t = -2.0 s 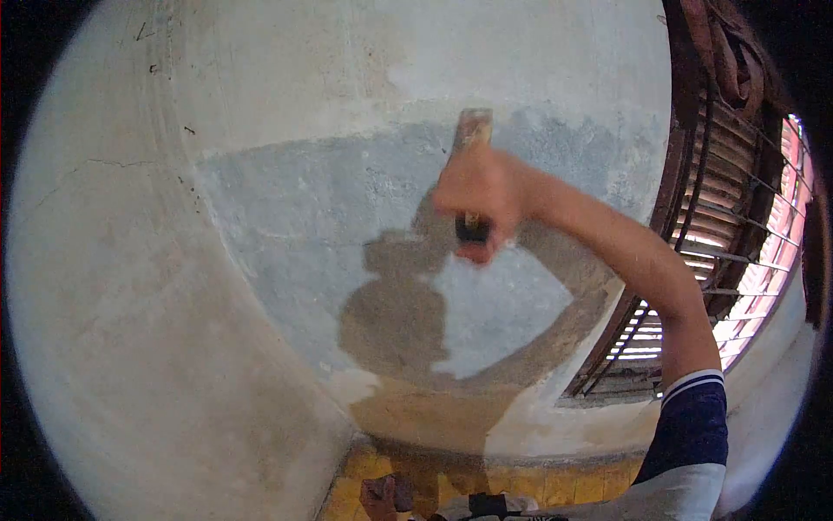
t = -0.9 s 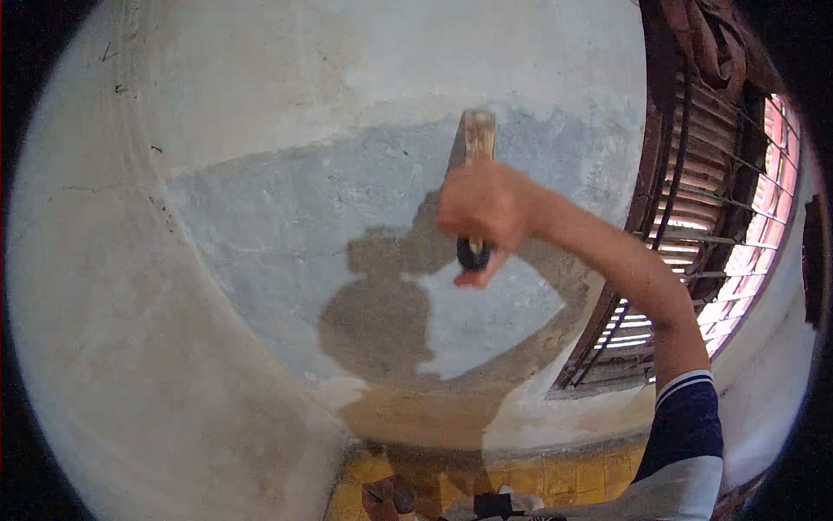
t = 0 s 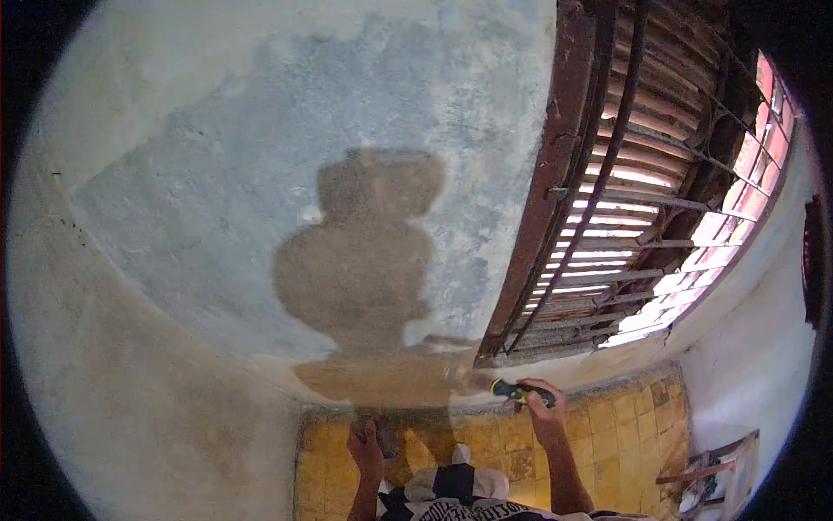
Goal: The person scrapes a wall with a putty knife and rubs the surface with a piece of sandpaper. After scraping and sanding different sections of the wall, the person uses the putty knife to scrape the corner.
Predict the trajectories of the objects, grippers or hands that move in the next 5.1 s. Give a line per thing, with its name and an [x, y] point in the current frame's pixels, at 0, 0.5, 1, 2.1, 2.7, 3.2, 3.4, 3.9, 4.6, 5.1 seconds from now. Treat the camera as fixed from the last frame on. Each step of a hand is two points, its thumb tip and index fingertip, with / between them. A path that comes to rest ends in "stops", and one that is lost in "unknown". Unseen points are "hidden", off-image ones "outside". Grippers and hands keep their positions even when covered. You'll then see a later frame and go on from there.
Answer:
putty knife with black and yellow handle: [500, 388] [516, 355] [509, 325] [489, 380] [640, 320] [553, 210] [522, 327] [442, 437] [330, 427] [285, 435]
folded piece of sandpaper: [383, 438] [404, 444] [404, 446] [366, 440] [392, 440] [397, 448] [390, 447] [364, 438] [304, 465] [254, 476]
left hand: [368, 424]/[370, 433] [390, 435]/[390, 441] [401, 438]/[389, 435] [368, 432]/[355, 419] [389, 433]/[378, 424] [395, 442]/[382, 434] [388, 440]/[378, 440] [359, 432]/[352, 428] [299, 458]/[299, 459] [240, 469]/[246, 468]
right hand: [521, 396]/[516, 389] [513, 383]/[521, 366] [509, 357]/[519, 328] [500, 400]/[502, 378] [617, 296]/[639, 288] [531, 188]/[552, 189] [499, 308]/[513, 316] [448, 402]/[448, 406] [354, 439]/[350, 436] [288, 446]/[293, 434]

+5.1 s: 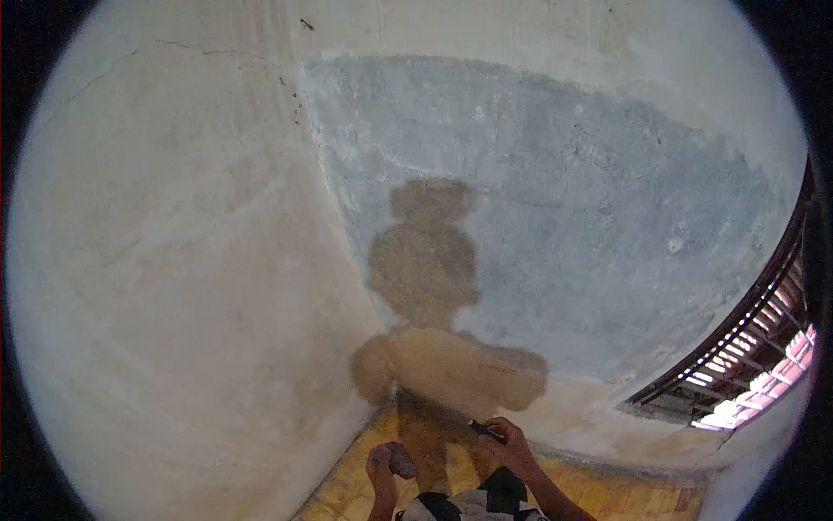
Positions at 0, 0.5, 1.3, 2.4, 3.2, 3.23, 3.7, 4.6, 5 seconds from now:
putty knife with black and yellow handle: [479, 427] [465, 407] [409, 351] [399, 351] [418, 340] [416, 345] [431, 343] [441, 342] [445, 351]
folded piece of sandpaper: [400, 461] [394, 418] [365, 401] [361, 432] [417, 445] [419, 445] [410, 437] [407, 428] [411, 417]
left hand: [385, 450]/[389, 450] [386, 403]/[388, 405] [362, 393]/[363, 397] [349, 424]/[354, 427] [414, 441]/[416, 440] [416, 441]/[418, 439] [407, 432]/[408, 430] [406, 422]/[405, 419] [401, 413]/[400, 411]
right hand: [481, 438]/[486, 427] [463, 418]/[470, 405] [400, 369]/[395, 363] [389, 365]/[381, 360] [402, 360]/[395, 353] [401, 365]/[394, 357] [415, 364]/[414, 359] [424, 363]/[427, 361] [429, 378]/[431, 374]

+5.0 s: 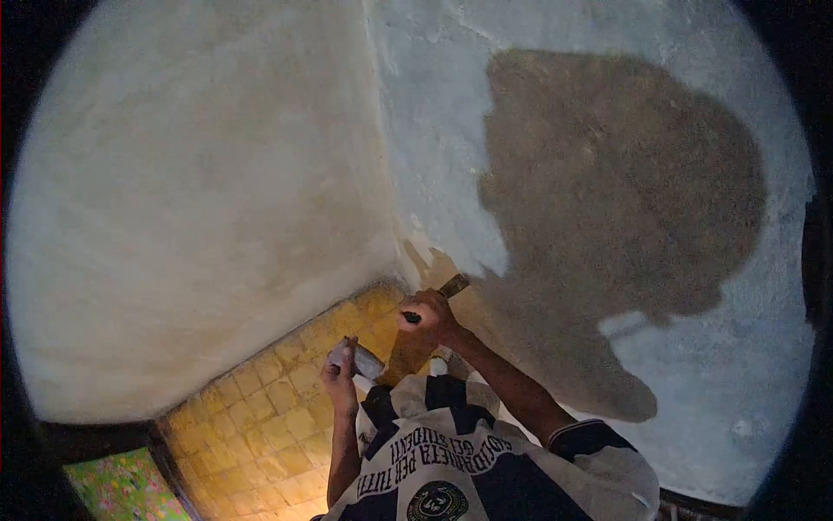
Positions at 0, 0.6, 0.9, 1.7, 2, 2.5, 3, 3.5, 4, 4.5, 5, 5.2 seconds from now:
putty knife with black and yellow handle: [437, 298] [459, 354] [486, 372] [443, 307] [442, 297] [424, 288] [419, 294] [406, 285] [397, 265] [395, 275] [461, 359] [462, 369]
folded piece of sandpaper: [355, 358] [391, 304] [443, 244] [402, 320] [382, 333] [362, 336] [354, 343] [363, 347] [365, 352] [363, 353] [358, 353] [347, 349]
left hand: [345, 350]/[350, 342] [392, 300]/[392, 294] [446, 242]/[440, 233] [400, 311]/[404, 311] [373, 324]/[376, 326] [352, 328]/[355, 328] [345, 335]/[348, 334] [357, 339]/[356, 338] [358, 343]/[359, 343] [356, 343]/[356, 343] [347, 347]/[350, 348] [336, 344]/[337, 343]
right hand: [400, 323]/[405, 317] [432, 365]/[439, 363] [471, 372]/[479, 374] [414, 332]/[417, 323] [412, 311]/[418, 307] [389, 306]/[399, 303] [380, 317]/[393, 310] [371, 296]/[382, 290] [363, 273]/[375, 269] [366, 287]/[371, 279] [447, 362]/[456, 356] [446, 373]/[458, 368]

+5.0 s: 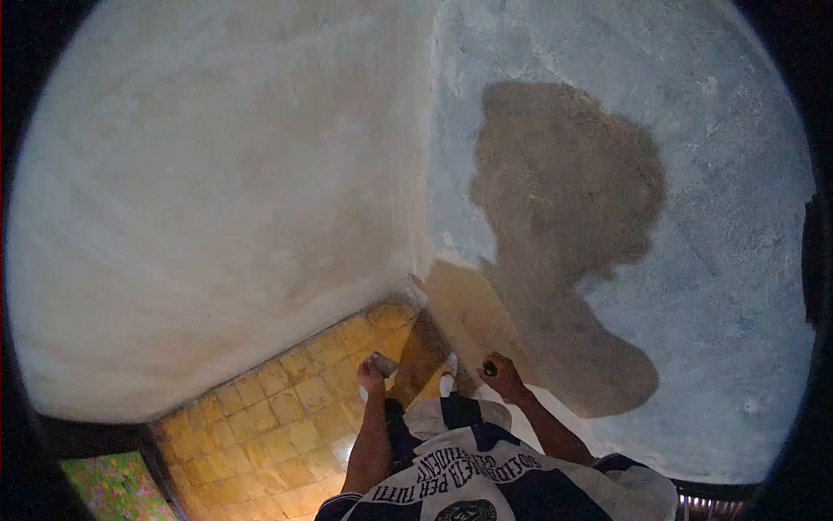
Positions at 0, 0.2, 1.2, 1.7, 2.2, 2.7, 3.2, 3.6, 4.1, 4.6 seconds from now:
putty knife with black and yellow handle: [491, 367] [493, 376] [498, 348] [500, 351] [503, 343] [491, 349] [493, 394] [538, 351] [529, 336] [513, 317]
folded piece of sandpaper: [381, 365] [368, 361] [383, 373] [391, 388] [394, 402] [388, 400] [402, 397] [417, 403] [446, 401] [444, 412]
left hand: [371, 359]/[373, 359] [357, 355]/[357, 355] [368, 368]/[370, 365] [375, 383]/[377, 381] [376, 397]/[382, 404] [371, 395]/[376, 395] [392, 385]/[396, 384] [402, 395]/[406, 393] [431, 397]/[435, 401] [426, 411]/[433, 415]
right hand: [477, 371]/[485, 365] [478, 380]/[488, 376] [461, 369]/[469, 359] [472, 359]/[481, 362] [476, 348]/[484, 352] [472, 361]/[476, 356] [479, 395]/[487, 391] [511, 367]/[514, 365] [508, 349]/[515, 348] [491, 328]/[497, 331]

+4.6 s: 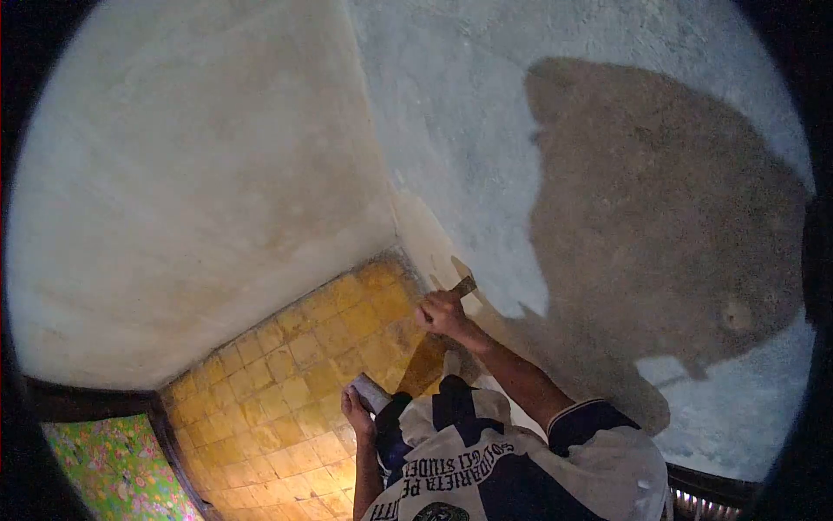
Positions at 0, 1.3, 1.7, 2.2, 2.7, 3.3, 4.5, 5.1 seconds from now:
putty knife with black and yellow handle: [450, 297] [445, 289] [436, 286] [434, 277] [434, 323] [411, 340] [400, 230] [398, 217]
folded piece of sandpaper: [370, 392] [359, 392] [359, 394] [359, 394] [351, 394] [304, 392] [306, 301] [306, 304]
left hand: [350, 387]/[358, 393] [342, 389]/[349, 390] [342, 390]/[349, 392] [342, 391]/[348, 392] [332, 390]/[340, 397] [289, 385]/[295, 384] [289, 295]/[296, 295] [288, 295]/[296, 300]
right hand: [421, 307]/[428, 311] [410, 304]/[423, 308] [404, 297]/[414, 303] [404, 282]/[414, 289] [413, 332]/[415, 318] [397, 343]/[402, 334] [370, 248]/[382, 244] [362, 228]/[376, 227]

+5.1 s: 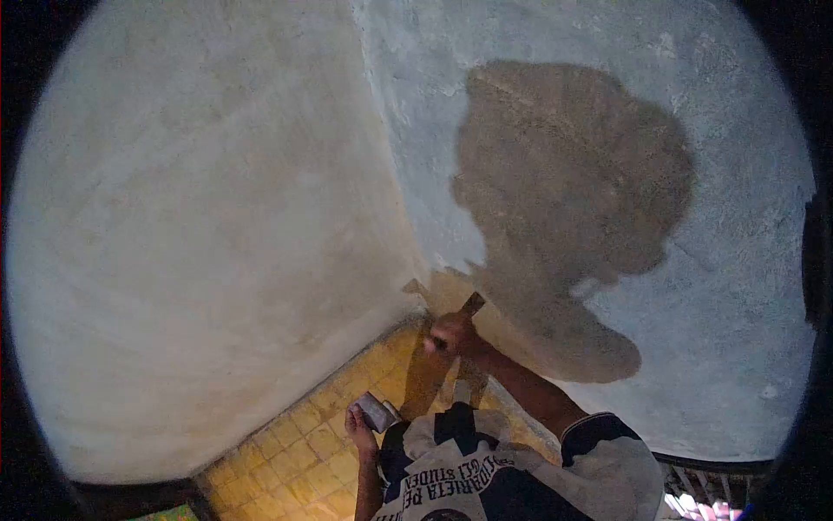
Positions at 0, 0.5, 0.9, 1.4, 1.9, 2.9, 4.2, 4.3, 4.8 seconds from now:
putty knife with black and yellow handle: [459, 319] [454, 306] [464, 306] [431, 280] [423, 285] [521, 422] [547, 432] [573, 404] [560, 448]
folded piece of sandpaper: [374, 412] [376, 414] [372, 412] [368, 413] [363, 423] [368, 392] [450, 509] [449, 514] outside
left hand: [353, 408]/[361, 410] [357, 411]/[364, 412] [353, 410]/[358, 408] [351, 411]/[357, 413] [343, 423]/[351, 421] [364, 381]/[360, 381] [444, 504]/[437, 500] [442, 511]/[436, 507] outside
right hand: [426, 338]/[438, 333] [425, 314]/[435, 318] [433, 314]/[440, 317] [404, 296]/[407, 290] [398, 299]/[397, 291] [520, 437]/[526, 443] [542, 440]/[543, 431] [540, 420]/[545, 412] [521, 470]/[526, 452]

